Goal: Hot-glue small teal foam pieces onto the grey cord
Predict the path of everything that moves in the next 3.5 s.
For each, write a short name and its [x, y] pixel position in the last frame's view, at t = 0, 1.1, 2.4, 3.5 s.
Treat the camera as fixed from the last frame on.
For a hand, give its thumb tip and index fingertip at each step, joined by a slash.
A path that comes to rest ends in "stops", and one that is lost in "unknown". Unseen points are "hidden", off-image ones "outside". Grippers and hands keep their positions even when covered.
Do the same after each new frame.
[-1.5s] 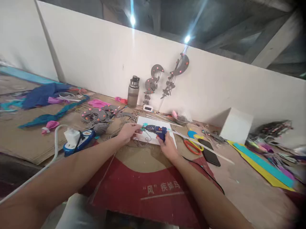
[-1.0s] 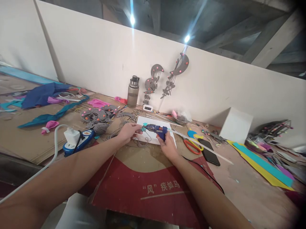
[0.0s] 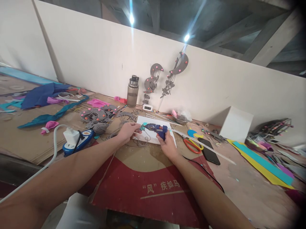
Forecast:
blue hot glue gun: [158, 129] [160, 127] [168, 137] [168, 137]
left hand: [142, 125]/[141, 127] [142, 126]/[140, 126] [145, 126]/[144, 128] [147, 127]/[148, 130]
right hand: [158, 136]/[160, 130] [160, 134]/[161, 129] [150, 130]/[150, 130] [151, 129]/[150, 130]

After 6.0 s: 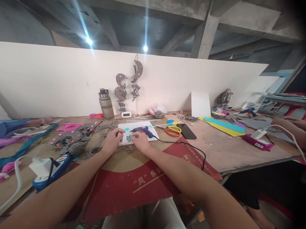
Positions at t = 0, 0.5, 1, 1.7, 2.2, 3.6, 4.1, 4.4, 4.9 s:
teal foam star on grey cord: [129, 138] [132, 135] [133, 135] [132, 135] [132, 135] [130, 135] [120, 126] [122, 126] [125, 132]
left hand: [122, 134]/[124, 133] [126, 134]/[125, 133] [127, 136]/[126, 135] [125, 134]/[127, 132] [130, 136]/[133, 135] [129, 134]/[129, 135] [119, 126]/[118, 127] [121, 125]/[119, 127] [125, 131]/[124, 132]
right hand: [132, 138]/[130, 138] [135, 134]/[134, 135] [136, 134]/[135, 135] [136, 134]/[135, 135] [135, 135]/[135, 136] [134, 133]/[136, 136] [132, 133]/[130, 138] [148, 123]/[149, 125] [148, 131]/[149, 127]

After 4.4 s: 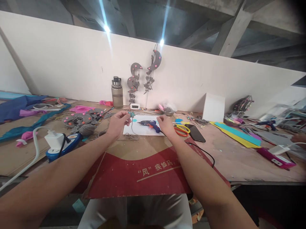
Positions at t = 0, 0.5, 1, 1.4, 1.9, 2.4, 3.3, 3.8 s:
blue hot glue gun: [151, 124] [150, 119] [146, 112] [139, 114] [134, 113] [135, 115] [135, 117] [133, 118]
teal foam star on grey cord: [132, 115] [134, 122] [132, 120] [130, 119] stops
left hand: [132, 114]/[129, 116] [134, 121]/[133, 122] [132, 120]/[130, 122] [130, 119]/[128, 120] [129, 117]/[127, 119] [129, 116]/[128, 118] stops
right hand: [157, 117]/[158, 119] [156, 126]/[157, 122] [152, 119]/[153, 118] [144, 123]/[145, 120] [143, 123]/[144, 120] [144, 123]/[145, 119] [144, 125]/[145, 120] [143, 125]/[144, 122]

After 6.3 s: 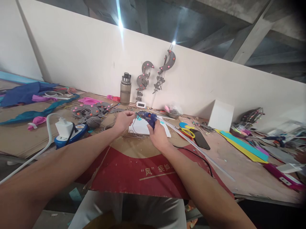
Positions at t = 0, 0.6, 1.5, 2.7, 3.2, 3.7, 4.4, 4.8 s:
blue hot glue gun: [150, 117] [150, 117] [150, 117] [151, 117] [151, 117] [153, 120] [156, 123] [148, 123]
teal foam star on grey cord: [136, 115] [137, 115] [137, 115] [137, 115] [137, 115] [137, 115] [141, 116] [144, 118]
left hand: [137, 115]/[136, 118] [137, 116]/[136, 117] [138, 115]/[136, 115] [138, 116]/[133, 112] [137, 115]/[133, 113] [138, 115]/[132, 113] [141, 117]/[137, 114] [143, 118]/[139, 115]

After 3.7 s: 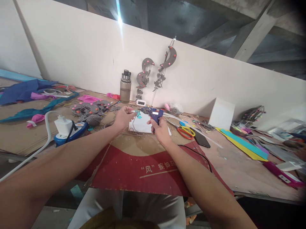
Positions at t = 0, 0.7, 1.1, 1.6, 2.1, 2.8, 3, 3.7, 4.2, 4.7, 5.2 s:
teal foam star on grey cord: [138, 113] [141, 114] [144, 116] [149, 122] [147, 124] [145, 117] stops
left hand: [138, 113]/[133, 111] [141, 115]/[137, 112] [143, 116]/[140, 113] [145, 118]/[147, 117] [148, 122]/[145, 121] [144, 118]/[141, 118] [143, 118]/[139, 118] [144, 121]/[143, 118] stops

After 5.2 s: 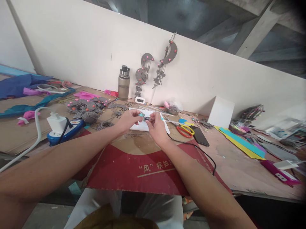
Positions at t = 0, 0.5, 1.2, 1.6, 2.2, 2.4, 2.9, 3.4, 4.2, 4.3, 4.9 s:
left hand: [144, 119]/[143, 117] [144, 120]/[143, 118] [145, 121]/[146, 122] [147, 121]/[147, 123] [146, 121]/[146, 123] [145, 120]/[145, 121] [146, 118]/[144, 118] [146, 120]/[145, 120] stops
right hand: [148, 121]/[149, 117] [149, 118]/[148, 123] [149, 118]/[146, 125] [149, 118]/[146, 125] [148, 118]/[146, 126] [150, 116]/[146, 126] [149, 120]/[149, 117] [149, 119]/[148, 120] [148, 121]/[148, 120] stops

